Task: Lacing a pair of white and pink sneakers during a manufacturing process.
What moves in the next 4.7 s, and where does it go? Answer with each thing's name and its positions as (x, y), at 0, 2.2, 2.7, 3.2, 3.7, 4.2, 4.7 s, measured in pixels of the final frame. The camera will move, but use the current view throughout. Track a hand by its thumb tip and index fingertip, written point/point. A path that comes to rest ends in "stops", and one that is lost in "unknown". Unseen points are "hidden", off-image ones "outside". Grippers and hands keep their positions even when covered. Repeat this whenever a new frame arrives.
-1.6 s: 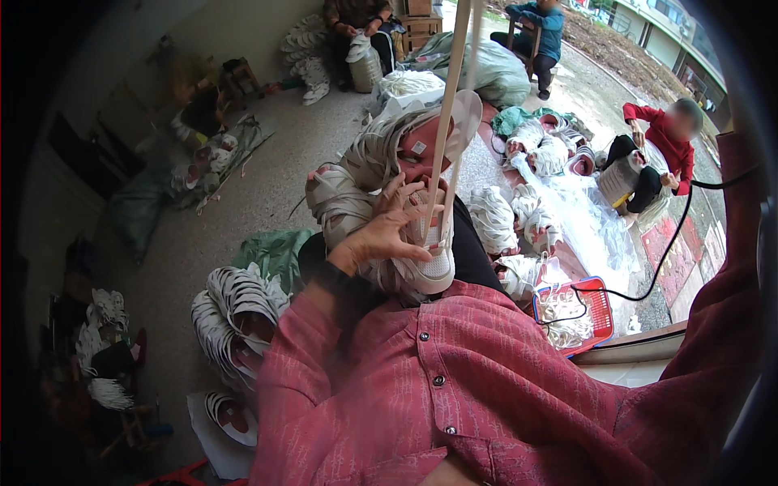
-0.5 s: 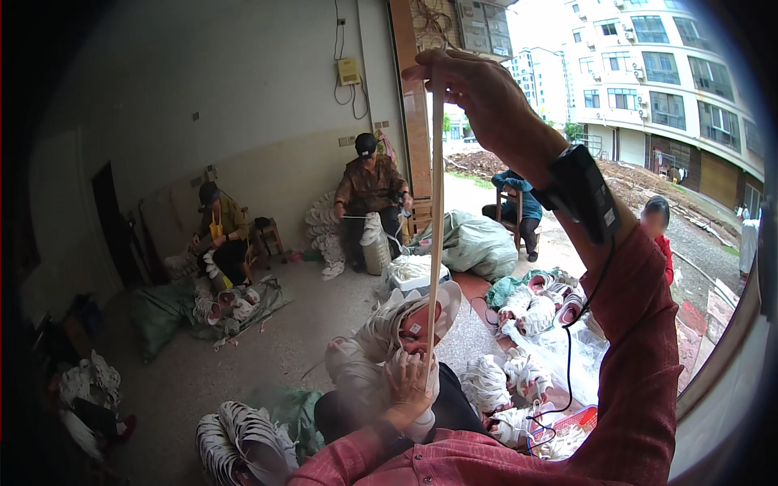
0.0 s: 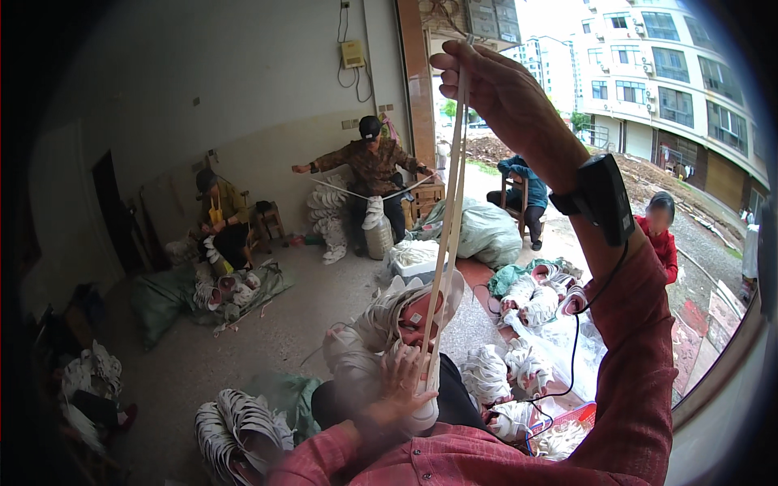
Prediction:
white flat shoelace: (452, 207) hidden hidden (470, 376) (408, 394) (429, 391) (427, 392)
white and pink sneaker upper: (415, 386) (428, 370) (429, 368) (427, 368) (427, 368) (426, 372) (421, 374)
left hand: (430, 386)/(423, 352) (418, 414)/(422, 405) (419, 420)/(428, 396) (449, 423)/(445, 430) (290, 393)/(295, 397) (424, 377)/(426, 370) (425, 385)/(426, 382)

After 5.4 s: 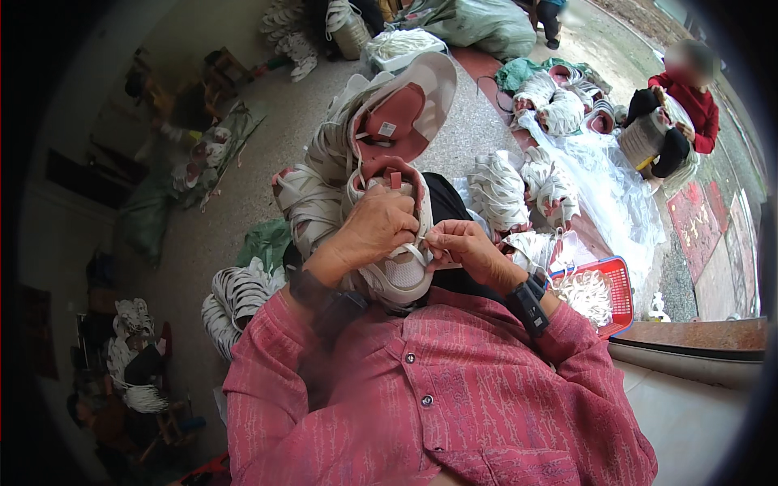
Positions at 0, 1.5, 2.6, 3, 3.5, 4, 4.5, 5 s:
white flat shoelace: (416, 252) (413, 239) (347, 194) (383, 250) (385, 252) (407, 243) stops
left hand: (412, 235)/(411, 235) (408, 240)/(406, 235) (168, 102)/(165, 107) (339, 251)/(335, 232) (391, 268)/(365, 227) (387, 265)/(364, 227) (267, 260)/(271, 275) (309, 242)/(298, 215)
right hand: (430, 234)/(427, 243) (425, 242)/(414, 226) (432, 241)/(430, 232) (434, 224)/(417, 207) (404, 220)/(405, 214) (421, 147)/(413, 156) (600, 175)/(591, 170) (438, 239)/(438, 228)

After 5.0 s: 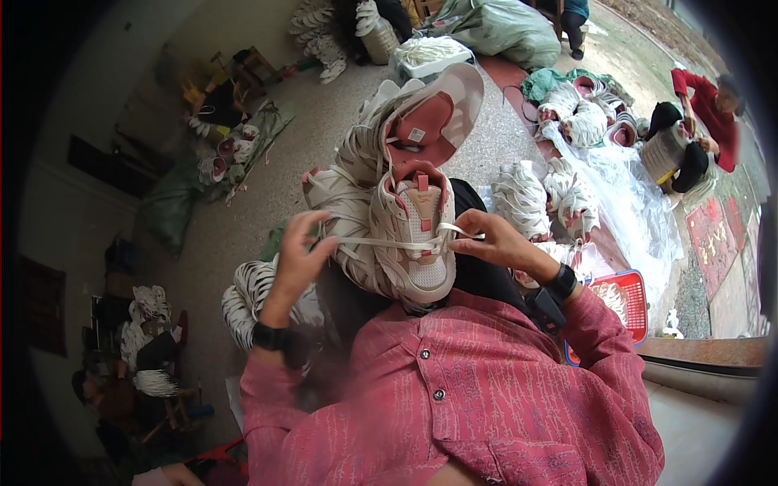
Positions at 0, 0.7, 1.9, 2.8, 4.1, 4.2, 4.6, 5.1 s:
white flat shoelace: (425, 245) (415, 247) (404, 250) (394, 257) (413, 255) (412, 255) (408, 258) (423, 245)
left hand: (333, 242)/(324, 215) (411, 211)/(409, 186) (211, 281)/(216, 275) (225, 279)/(235, 276) (402, 252)/(394, 241) (402, 251)/(398, 228) (397, 255)/(396, 238) (400, 265)/(401, 244)
right hand: (458, 244)/(458, 234) (431, 219)/(426, 209) (487, 228)/(486, 217) (437, 226)/(425, 217) (418, 238)/(417, 230) (422, 234)/(420, 226) (424, 237)/(418, 230) (460, 190)/(459, 187)

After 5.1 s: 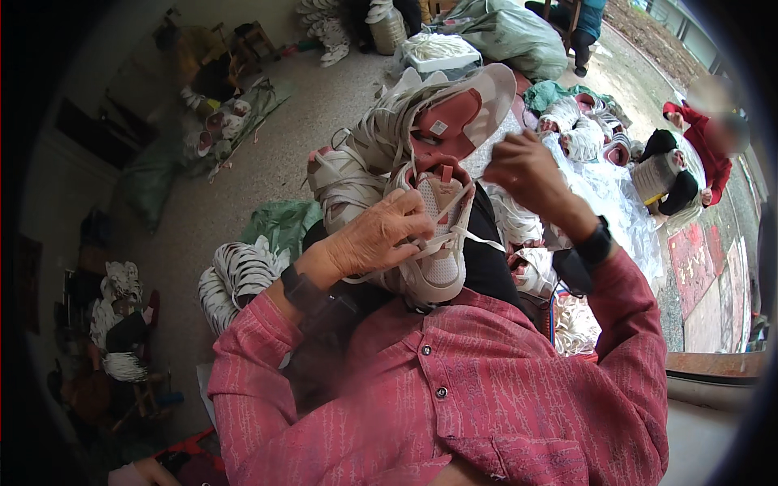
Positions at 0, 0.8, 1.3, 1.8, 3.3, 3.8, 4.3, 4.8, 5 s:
white flat shoelace: (445, 238) (494, 218) (504, 224) (499, 227) (429, 238) (431, 237) (438, 234) stops
left hand: (418, 256)/(423, 235) (428, 273)/(433, 249) (481, 262)/(487, 247) (497, 294)/(488, 291) (270, 241)/(278, 244) (408, 235)/(408, 234) (418, 231)/(408, 237) (422, 224)/(412, 229) (418, 225)/(409, 233)
right hand: (487, 188)/(488, 185) (664, 181)/(669, 187) (660, 205)/(657, 193) (669, 213)/(665, 201) (469, 228)/(469, 238) (460, 226)/(459, 232) (468, 229)/(461, 204) (472, 239)/(457, 217) (474, 237)/(461, 218)

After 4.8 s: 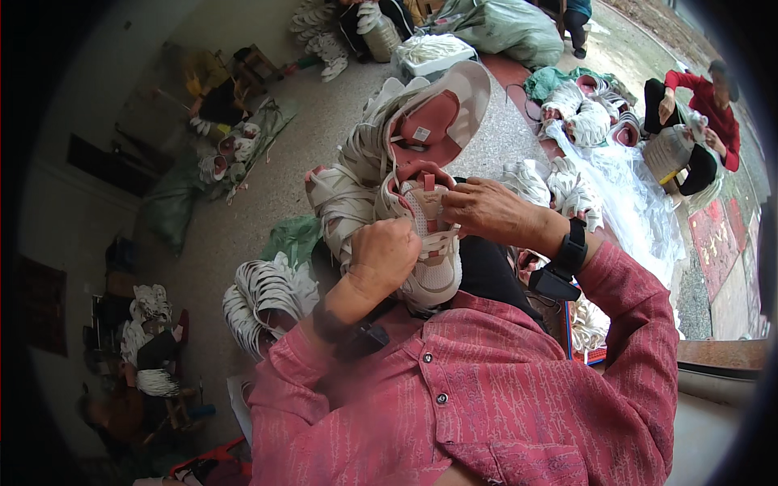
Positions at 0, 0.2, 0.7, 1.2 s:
left hand: (410, 232)/(401, 238) (407, 233)/(400, 241) (413, 228)/(409, 217) (400, 241)/(400, 225)
right hand: (463, 241)/(445, 221) (466, 239)/(449, 222) (464, 232)/(459, 222) (462, 236)/(461, 220)

